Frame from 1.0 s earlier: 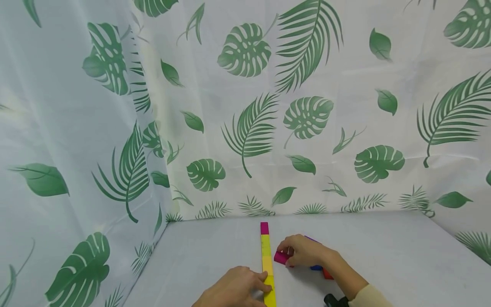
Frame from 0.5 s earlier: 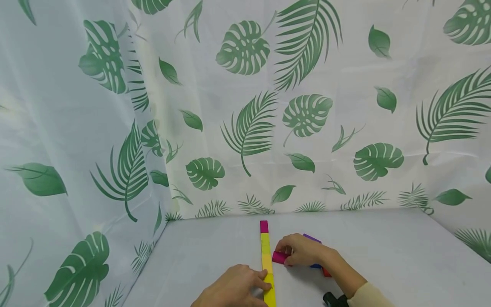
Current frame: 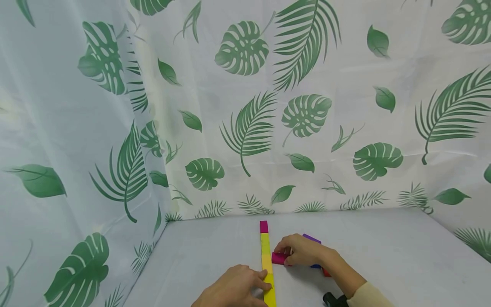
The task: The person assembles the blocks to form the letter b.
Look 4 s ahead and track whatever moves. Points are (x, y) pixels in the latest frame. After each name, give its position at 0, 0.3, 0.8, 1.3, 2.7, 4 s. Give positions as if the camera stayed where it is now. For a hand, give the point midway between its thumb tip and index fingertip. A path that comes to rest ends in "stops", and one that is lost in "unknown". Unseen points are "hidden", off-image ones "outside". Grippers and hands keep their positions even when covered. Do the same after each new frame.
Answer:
right hand: (287, 259) (286, 259) (286, 259) (286, 260) (295, 249) (314, 256)

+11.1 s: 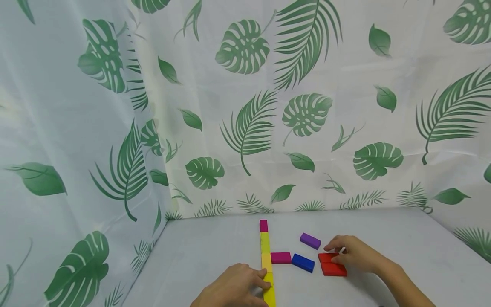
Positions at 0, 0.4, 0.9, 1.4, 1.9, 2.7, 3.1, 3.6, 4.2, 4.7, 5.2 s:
red block: (329, 258) (329, 256) (329, 256) (327, 248) (322, 246) (323, 276) (326, 288) (324, 297) (325, 297) (323, 290) (323, 286)
right hand: (335, 256) (335, 257) (334, 256) (328, 248) (324, 246) (325, 273) (327, 283) (332, 293) (332, 296) (329, 289) (328, 285)

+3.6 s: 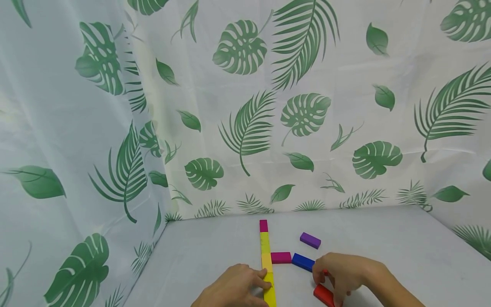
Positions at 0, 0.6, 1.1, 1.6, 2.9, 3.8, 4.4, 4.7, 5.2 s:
red block: (325, 296) (325, 296) (323, 290) (323, 285) (321, 281) stops
right hand: (332, 292) (332, 295) (329, 289) (329, 285) (327, 281) stops

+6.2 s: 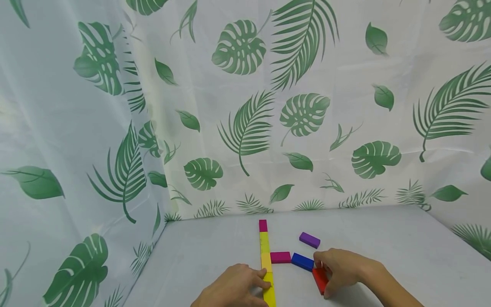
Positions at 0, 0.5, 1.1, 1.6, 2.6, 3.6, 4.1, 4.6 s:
red block: hidden hidden (332, 268) (333, 267) (333, 265) (313, 293) (309, 301) (311, 303)
right hand: (326, 281) (324, 279) (334, 263) (335, 261) (336, 265) (317, 293) (312, 303) (313, 306)

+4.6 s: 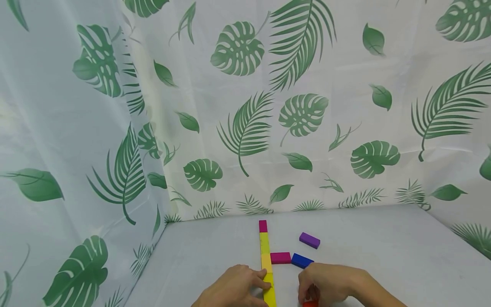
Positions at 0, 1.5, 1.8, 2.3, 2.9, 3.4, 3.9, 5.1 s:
right hand: (313, 306) (319, 304) (320, 304) (319, 305) (318, 305) (319, 304) (314, 293) (311, 241)

